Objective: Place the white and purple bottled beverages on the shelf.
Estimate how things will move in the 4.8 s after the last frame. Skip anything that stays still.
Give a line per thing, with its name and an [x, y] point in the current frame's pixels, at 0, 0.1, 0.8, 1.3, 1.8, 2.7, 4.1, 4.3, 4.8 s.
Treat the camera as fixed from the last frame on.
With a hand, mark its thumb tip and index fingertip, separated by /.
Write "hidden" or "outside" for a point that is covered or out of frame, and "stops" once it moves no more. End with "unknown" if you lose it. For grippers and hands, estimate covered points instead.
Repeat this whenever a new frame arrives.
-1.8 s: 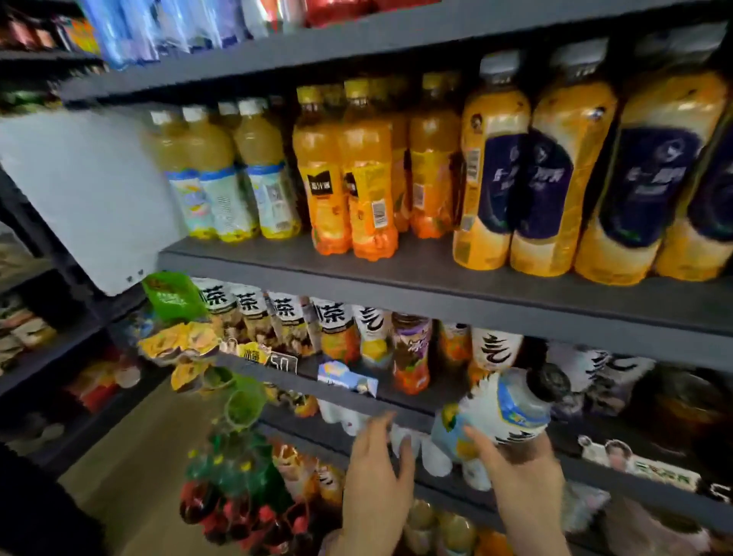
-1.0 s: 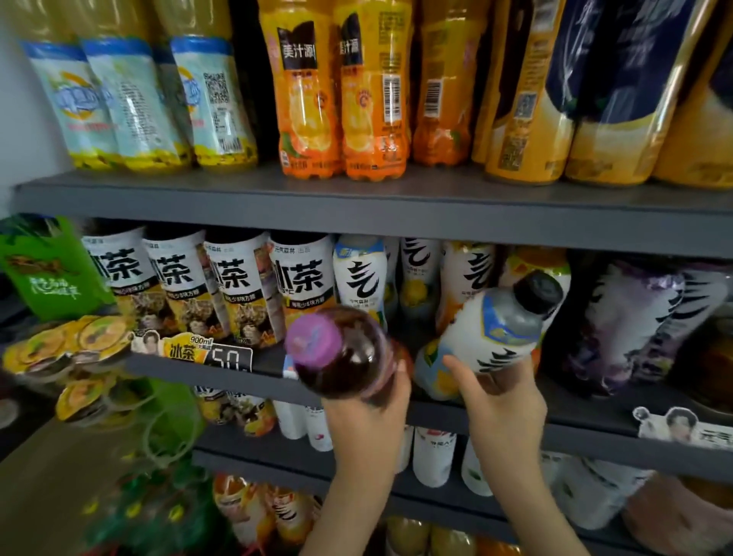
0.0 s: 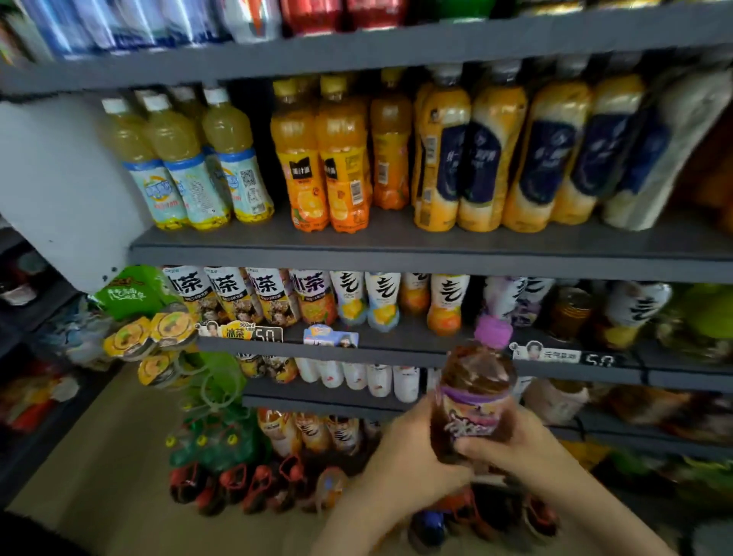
slim iced tea bottle with purple cap: [475, 395] [536, 408] outside outside outside outside outside stops
left hand: [475, 462]/[475, 414] [553, 483]/[546, 424] outside outside outside outside outside outside outside
right hand: [450, 451]/[451, 403] [517, 472]/[522, 424] outside outside outside outside outside outside outside

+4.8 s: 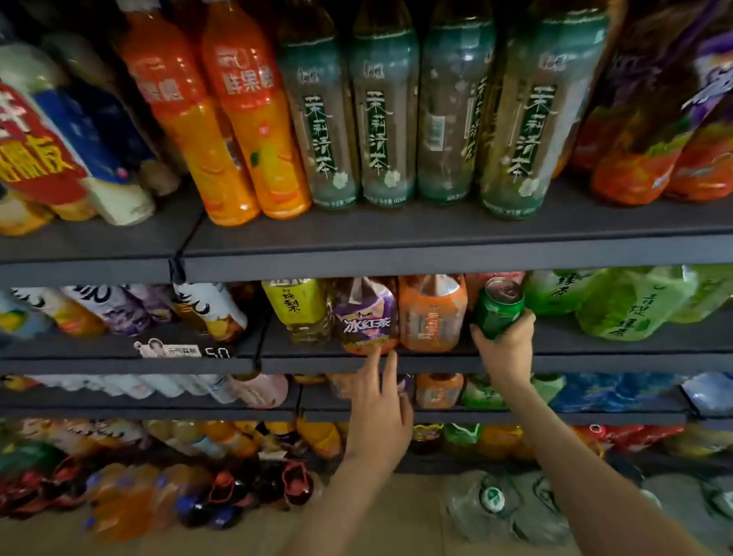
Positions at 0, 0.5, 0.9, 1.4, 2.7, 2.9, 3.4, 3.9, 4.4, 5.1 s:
green Sprite can: [499, 307] [415, 389] outside outside outside outside outside stops
gold Red Bull can: [182, 309] [182, 309] [182, 309] [182, 309] [182, 309] [182, 309] [182, 309] [182, 309] [182, 309] [96, 326]
left hand: [406, 387]/[391, 344] [363, 398]/[378, 332] [28, 316]/outside outside outside outside outside outside [158, 349]/[153, 309] [130, 339]/[80, 332]
right hand: [471, 328]/[513, 312] [398, 439]/[403, 337] outside unknown

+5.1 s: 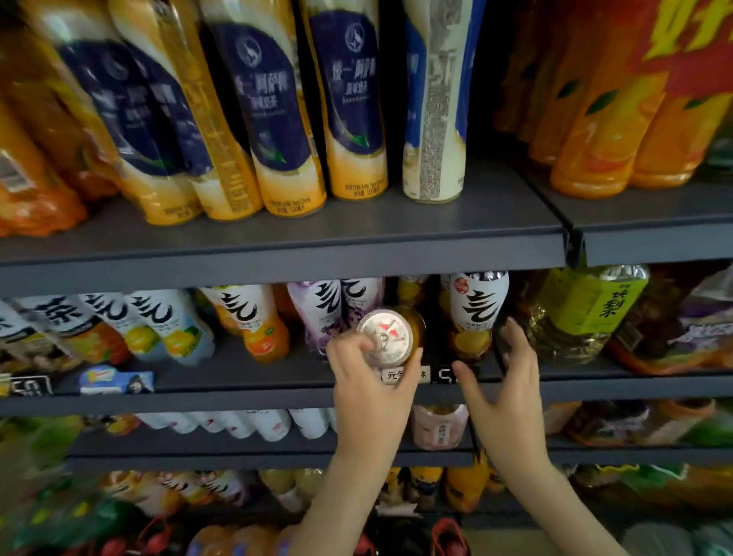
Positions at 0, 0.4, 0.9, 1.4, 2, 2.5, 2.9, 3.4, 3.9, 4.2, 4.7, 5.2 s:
gold Red Bull can: [392, 336] [152, 159] hidden hidden hidden outside outside outside outside outside hidden hidden

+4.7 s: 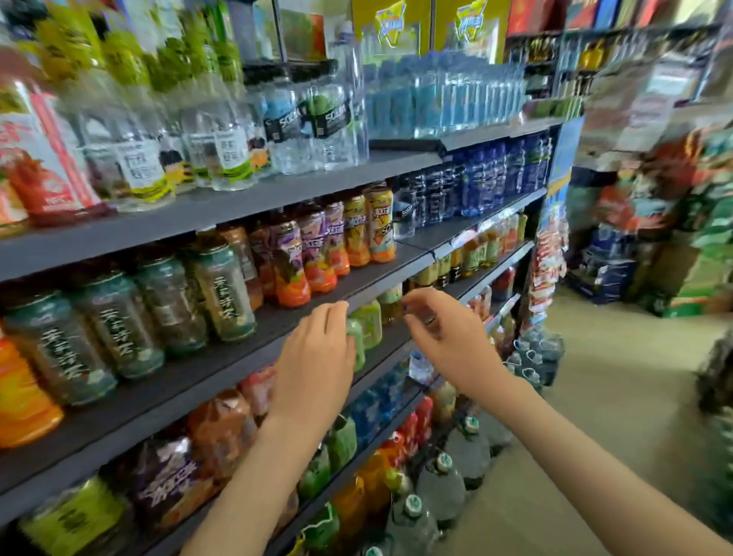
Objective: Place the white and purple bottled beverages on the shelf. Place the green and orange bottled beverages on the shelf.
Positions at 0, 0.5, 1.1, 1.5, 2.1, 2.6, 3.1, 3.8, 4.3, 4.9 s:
large light green grape tea bottle: [355, 342] [355, 342] [355, 342] [355, 342] [355, 342] [344, 339] [363, 333] [346, 341] [338, 354] [338, 354]
large iced tea bottle with purple cap: [170, 476] [170, 476] [170, 476] [170, 476] [170, 476] [170, 476] [170, 476] [170, 476] [170, 476] [170, 457]
left hand: [347, 355]/[342, 314] [432, 285]/[424, 262] [497, 279]/[486, 262] [466, 309]/[451, 296] [378, 390]/[355, 377] [335, 379]/[325, 355] [354, 377]/[351, 354] [319, 418]/[292, 414] [257, 428]/[211, 414] [194, 441]/[129, 454]
right hand: [407, 315]/[400, 299] [478, 256]/[474, 246] [517, 256]/[509, 249] [474, 287]/[465, 280] [387, 361]/[383, 342] [332, 366]/[357, 332] [353, 366]/[369, 335] [342, 375]/[361, 337] [272, 428]/[277, 384] [236, 443]/[245, 403]

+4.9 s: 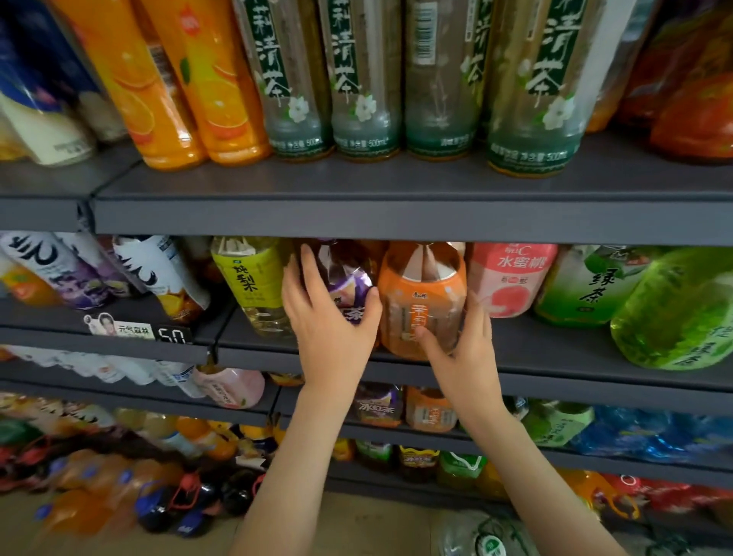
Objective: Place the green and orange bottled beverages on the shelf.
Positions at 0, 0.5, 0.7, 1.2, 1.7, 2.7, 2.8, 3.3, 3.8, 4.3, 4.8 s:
large iced tea bottle with purple cap: [346, 284] [336, 300] [337, 325] [338, 370] [402, 429] [485, 482] [488, 483] [494, 489] [435, 421] [436, 409] [436, 409]
large orange honey tea bottle: [431, 409] [431, 409] [431, 409] [431, 409] [431, 409] [431, 409] [439, 406] [419, 456] [357, 457] [349, 453] [292, 429]
left hand: [372, 287]/[303, 249] [370, 318]/[301, 256] [375, 356]/[316, 282] [345, 411]/[303, 322] [395, 476]/[370, 394] [446, 408]/[417, 370] [458, 399]/[425, 358] [407, 457]/[405, 425] [344, 430]/[353, 420] [343, 427]/[350, 413] [270, 439]/[275, 405]
right hand: [417, 326]/[458, 284] [400, 344]/[466, 295] [367, 368]/[425, 307] [324, 387]/[353, 323] [382, 495]/[426, 414] [452, 504]/[523, 470] [457, 508]/[529, 470] [466, 509]/[537, 475] [402, 426]/[473, 403] [387, 441]/[427, 412] [292, 402]/[299, 414]

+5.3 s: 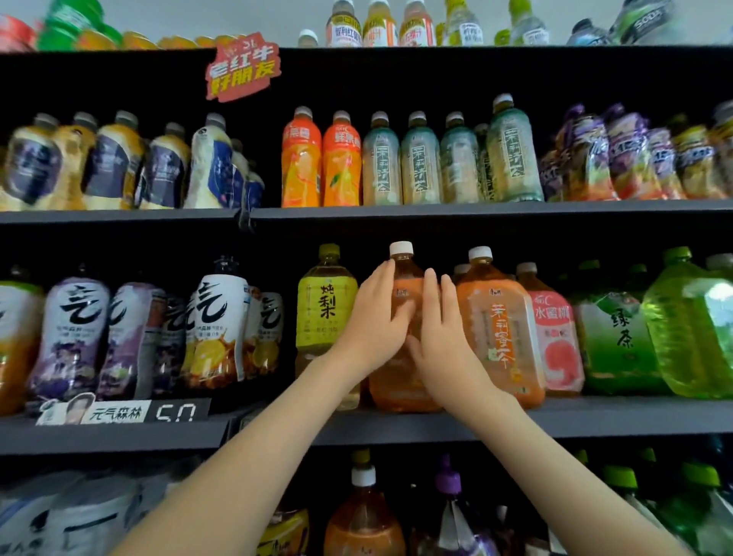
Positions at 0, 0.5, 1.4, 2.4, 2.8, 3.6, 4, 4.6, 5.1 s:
pear drink bottle with yellow-green label: [326, 315] [330, 320] [436, 555] outside outside outside outside outside outside
left hand: [410, 295]/[399, 257] [364, 341]/[293, 295] outside/[419, 507] outside outside outside outside outside outside
right hand: [404, 325]/[425, 269] [392, 343]/[406, 297] outside/[425, 485] outside outside outside outside outside outside

